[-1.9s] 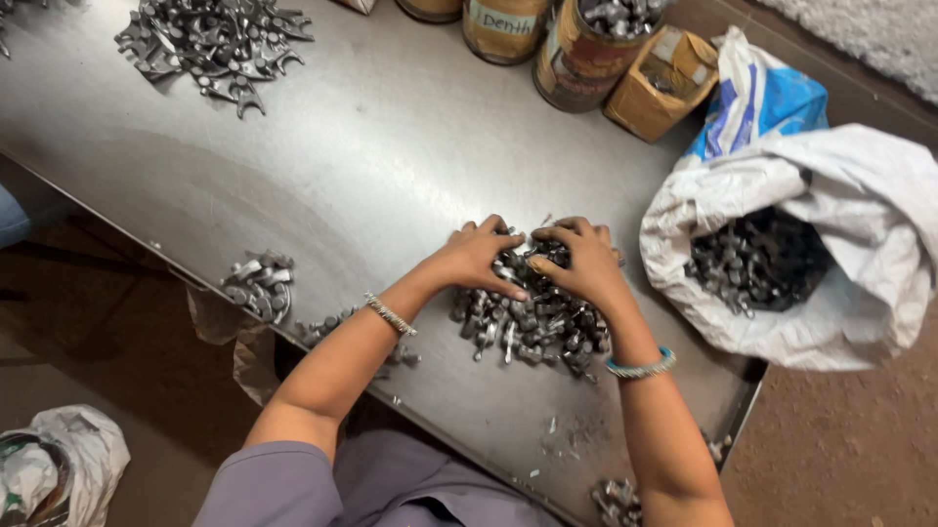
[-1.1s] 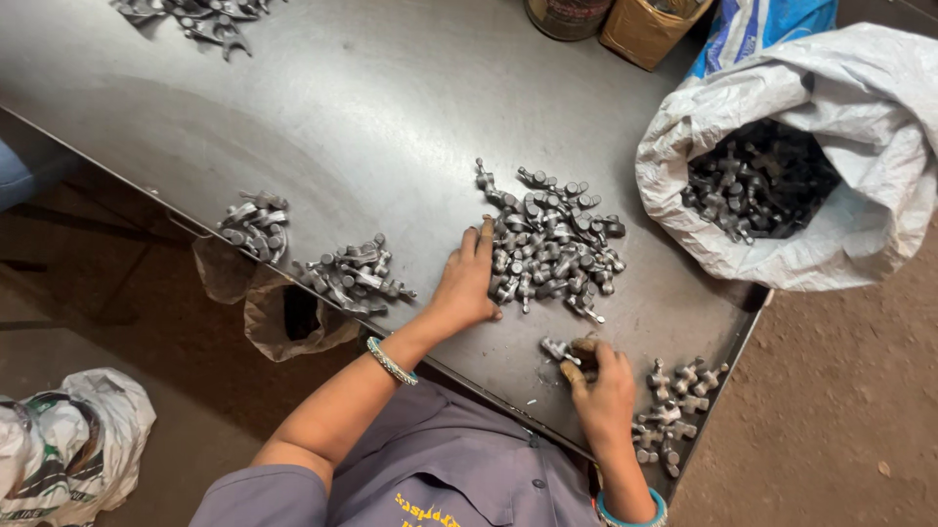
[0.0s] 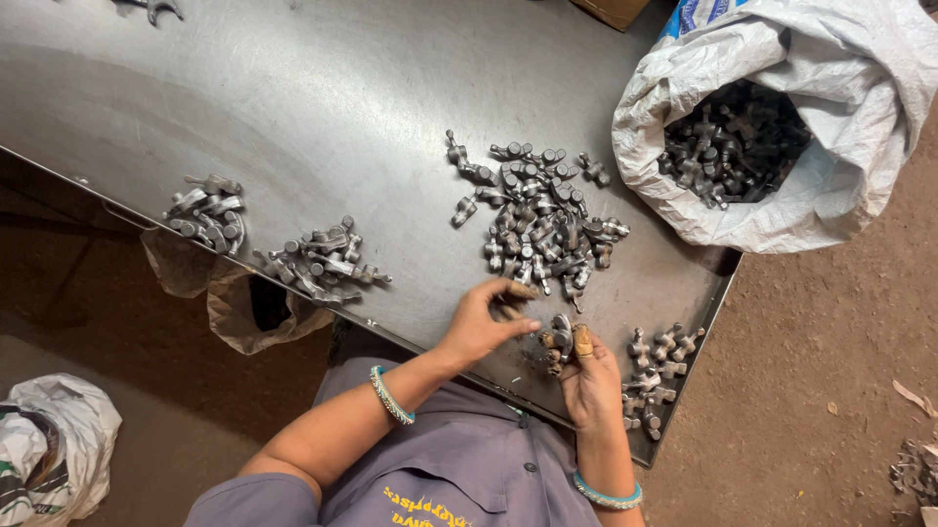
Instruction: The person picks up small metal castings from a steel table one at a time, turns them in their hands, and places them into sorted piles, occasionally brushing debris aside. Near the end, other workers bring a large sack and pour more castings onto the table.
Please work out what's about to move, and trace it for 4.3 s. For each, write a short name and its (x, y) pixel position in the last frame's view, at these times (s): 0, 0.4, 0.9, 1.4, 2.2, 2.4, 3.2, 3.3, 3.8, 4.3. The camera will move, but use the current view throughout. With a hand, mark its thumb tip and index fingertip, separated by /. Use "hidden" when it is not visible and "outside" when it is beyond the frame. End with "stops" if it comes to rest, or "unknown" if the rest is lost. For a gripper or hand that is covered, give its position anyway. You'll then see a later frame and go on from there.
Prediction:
small metal casting: (557, 338) (506, 323) hidden hidden hidden hidden hidden hidden hidden hidden
small metal casting: hidden (577, 290) (555, 336) (551, 331) (542, 337) (511, 316) hidden hidden hidden hidden
small metal casting: hidden hidden hidden hidden hidden hidden (582, 328) (581, 327) (577, 322) (514, 312)
handful of metal castings: hidden hidden hidden hidden hidden (506, 319) (472, 286) (472, 287) (495, 306) (508, 315)
left hand: (534, 320)/(534, 295) (522, 288)/(527, 301) (547, 320)/(546, 316) (538, 328)/(547, 305) (528, 304)/(535, 313) (524, 289)/(534, 294) (498, 296)/(487, 259) (499, 299)/(487, 260) (528, 313)/(513, 299) (519, 292)/(520, 290)
right hand: (581, 331)/(570, 327) (574, 309)/(596, 296) (576, 340)/(585, 325) (566, 356)/(585, 352) (574, 340)/(570, 334) (563, 295)/(598, 279) (592, 340)/(597, 319) (592, 341)/(592, 319) (590, 334)/(590, 312) (577, 297)/(601, 273)

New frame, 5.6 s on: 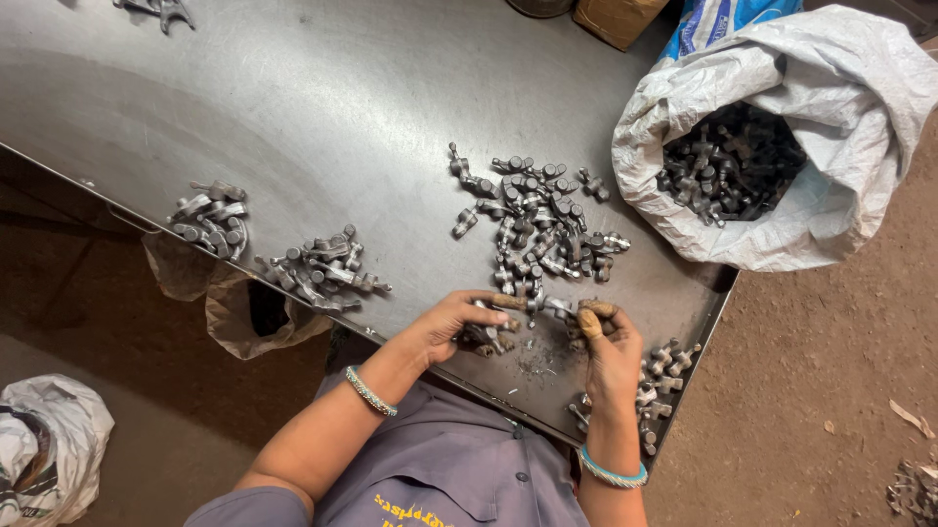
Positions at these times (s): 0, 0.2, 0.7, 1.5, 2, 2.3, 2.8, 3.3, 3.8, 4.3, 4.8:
small metal casting: (554, 306) (557, 334) (536, 337) hidden hidden hidden hidden hidden hidden hidden hidden
small metal casting: hidden hidden hidden (557, 321) (557, 337) (517, 333) hidden hidden hidden hidden hidden
small metal casting: hidden hidden hidden hidden hidden hidden (563, 334) (577, 340) (741, 216) hidden hidden
handful of metal castings: (485, 331) (507, 351) (507, 347) (477, 312) (497, 335) (503, 339) (477, 303) (489, 317) (712, 168) hidden hidden
small metal casting: hidden hidden hidden hidden hidden hidden hidden hidden hidden (535, 296) (552, 314)
left hand: (505, 318)/(515, 305) (529, 326)/(534, 325) (524, 308)/(536, 326) (495, 296)/(499, 290) (514, 316)/(517, 315) (514, 305)/(525, 313) (485, 273)/(491, 277) (504, 290)/(512, 294) (726, 145)/(734, 157) (464, 167)/(485, 132) (464, 244)/(478, 190)
right hand: (585, 314)/(587, 306) (589, 327)/(586, 323) (564, 338)/(562, 334) (558, 331)/(576, 312) (570, 346)/(565, 329) (547, 309)/(549, 284) (558, 344)/(575, 332) (594, 345)/(579, 337) (735, 229)/(761, 214) (523, 319)/(547, 289) (554, 334)/(571, 318)

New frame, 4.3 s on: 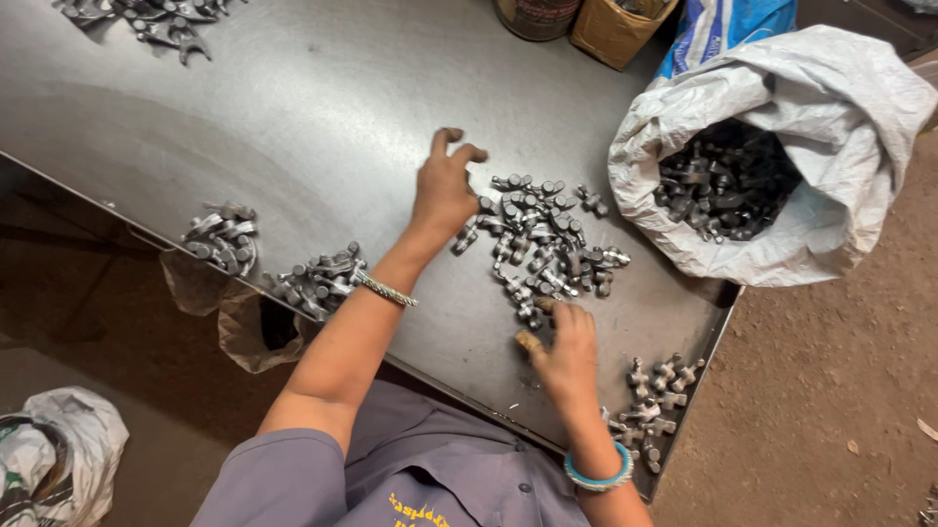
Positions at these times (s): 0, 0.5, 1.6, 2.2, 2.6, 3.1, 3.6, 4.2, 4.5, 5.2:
small metal casting: (533, 313) (552, 330) (513, 353) (501, 331) (518, 372) hidden hidden hidden hidden hidden
small metal casting: hidden hidden (577, 332) (609, 331) (592, 352) (572, 342) (580, 355) (650, 384) (725, 484) hidden
small metal casting: hidden hidden hidden (558, 341) (532, 320) (533, 320) (556, 334) (554, 332) (554, 332) (562, 328)
left hand: (463, 188)/(483, 154) (465, 261)/(478, 209) (528, 313)/(542, 330) (519, 290)/(527, 299) (550, 325)/(556, 342) (521, 324)/(523, 301) (549, 356)/(551, 332) (532, 332)/(534, 317) (484, 286)/(481, 230) (500, 324)/(508, 282)
right hand: (523, 336)/(545, 306) (554, 351)/(571, 335) (578, 343)/(589, 330) (628, 327)/(631, 312) (617, 349)/(607, 337) (569, 360)/(589, 343) (587, 373)/(597, 354) (671, 402)/(679, 383) (733, 483)/(743, 474) (557, 344)/(575, 322)

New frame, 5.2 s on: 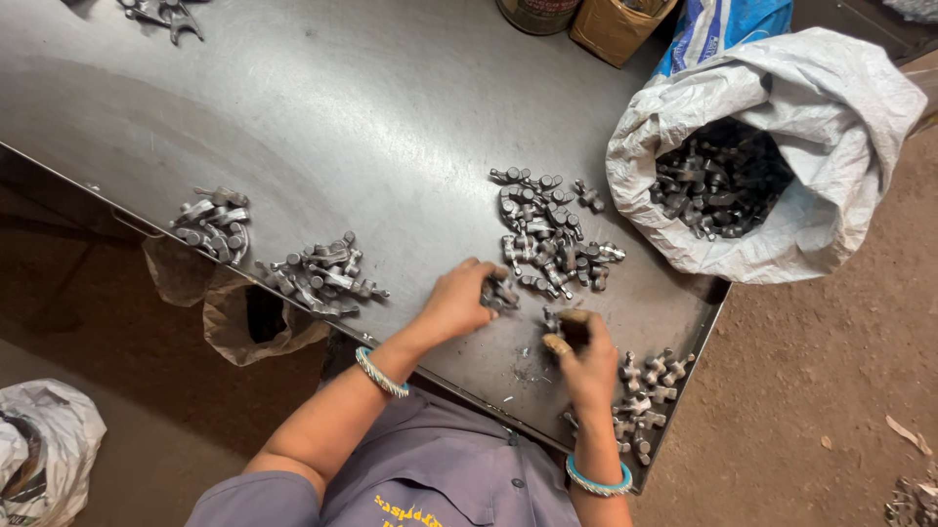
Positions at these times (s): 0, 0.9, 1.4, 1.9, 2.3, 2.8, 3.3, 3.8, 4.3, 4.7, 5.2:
small metal casting: (554, 321) (527, 328) hidden hidden hidden hidden hidden hidden hidden hidden hidden
small metal casting: hidden hidden (570, 340) (587, 349) (538, 335) hidden hidden hidden hidden hidden hidden
small metal casting: hidden hidden hidden hidden hidden (538, 327) (577, 341) (562, 341) (549, 333) hidden hidden
handful of metal castings: (498, 294) (482, 334) (485, 366) (507, 352) (516, 360) (475, 319) (494, 345) (499, 352) (515, 359) (688, 200) hidden
left hand: (493, 316)/(501, 274) (508, 306)/(512, 310) (513, 364)/(529, 355) (535, 336)/(549, 328) (522, 300)/(544, 332) (493, 288)/(500, 298) (518, 312)/(523, 324) (524, 320)/(532, 331) (531, 323)/(543, 332) (694, 147)/(710, 166) (512, 221)/(531, 166)
right hand: (548, 337)/(566, 315) (547, 338)/(541, 319) (568, 354)/(587, 333) (604, 358)/(593, 344) (564, 349)/(565, 327) (535, 334)/(538, 315) (593, 346)/(598, 328) (582, 348)/(588, 329) (553, 339)/(564, 322) (565, 311)/(577, 296) (532, 313)/(544, 291)

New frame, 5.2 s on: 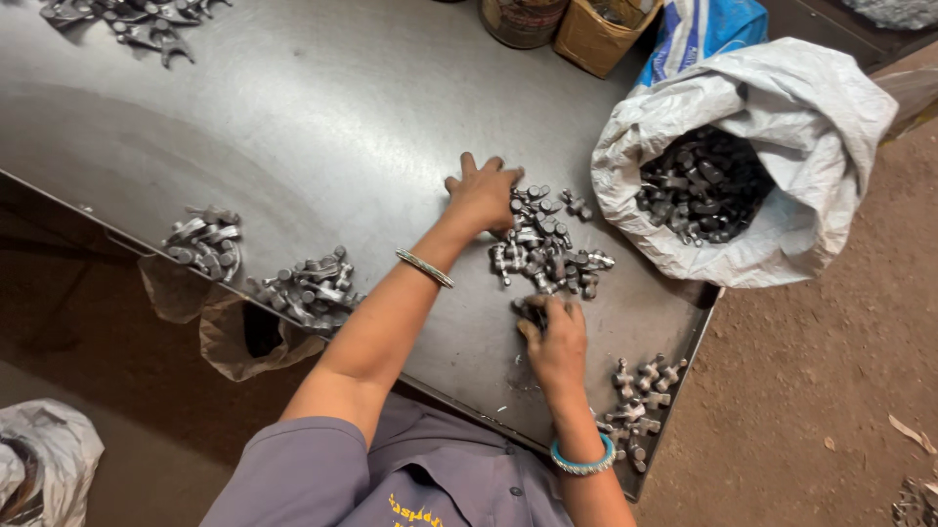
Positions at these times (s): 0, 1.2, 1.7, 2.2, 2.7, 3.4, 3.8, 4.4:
heap of small metal castings: (545, 246) (552, 278) (551, 278) (550, 279) (555, 275) (555, 266) stops
small metal casting: (529, 310) (561, 361) (544, 360) (704, 467) hidden hidden hidden hidden
small metal casting: hidden hidden hidden hidden (551, 321) (572, 351) (506, 349) hidden
small metal casting: hidden hidden hidden hidden hidden hidden (554, 312) (563, 354)
left hand: (501, 232)/(518, 178) (521, 349)/(525, 303) (538, 365)/(537, 343) (490, 330)/(506, 284) (512, 349)/(520, 311) (533, 367)/(535, 334) (513, 317)/(521, 335) (543, 374)/(533, 345)
right hand: (523, 323)/(533, 301) (568, 374)/(587, 361) (559, 379)/(570, 361) (717, 477)/(729, 469) (574, 362)/(603, 334) (585, 365)/(588, 348) (560, 329)/(560, 308) (585, 367)/(600, 345)

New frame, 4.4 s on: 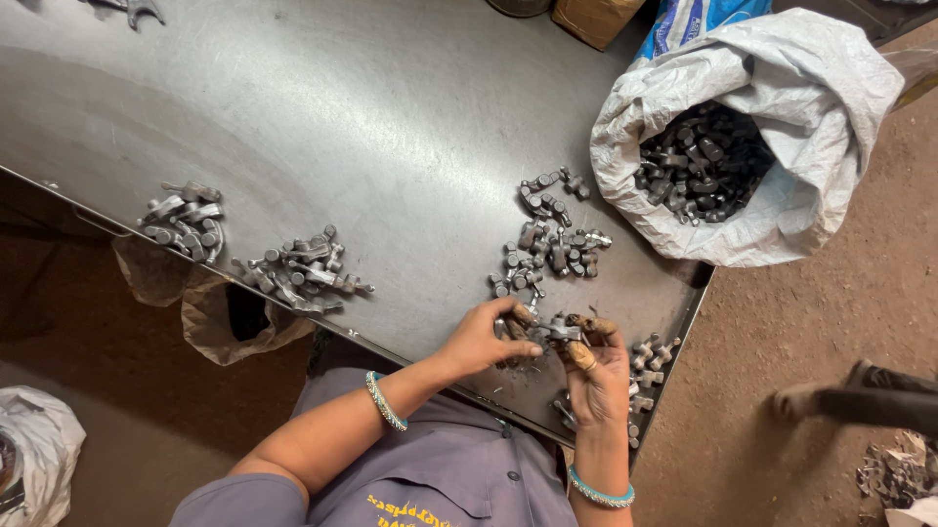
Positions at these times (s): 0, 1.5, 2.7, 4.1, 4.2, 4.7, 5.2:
small metal casting: (557, 332) (469, 290) (481, 310) (495, 304) (496, 307) (496, 330) (480, 309)
small metal casting: hidden (530, 311) (526, 340) hidden hidden hidden hidden
small metal casting: hidden hidden hidden (548, 316) (547, 318) (539, 323) (504, 298)
left hand: (537, 353)/(527, 324) (502, 297)/(498, 282) (490, 270)/(501, 295) (517, 286)/(516, 259) (518, 291)/(518, 266) (511, 304)/(525, 305) (485, 276)/(496, 283)
right hand: (579, 346)/(594, 324) (509, 323)/(552, 299) (533, 353)/(539, 324) (532, 324)/(563, 309) (533, 327)/(567, 314) (557, 331)/(554, 311) (526, 305)/(541, 287)

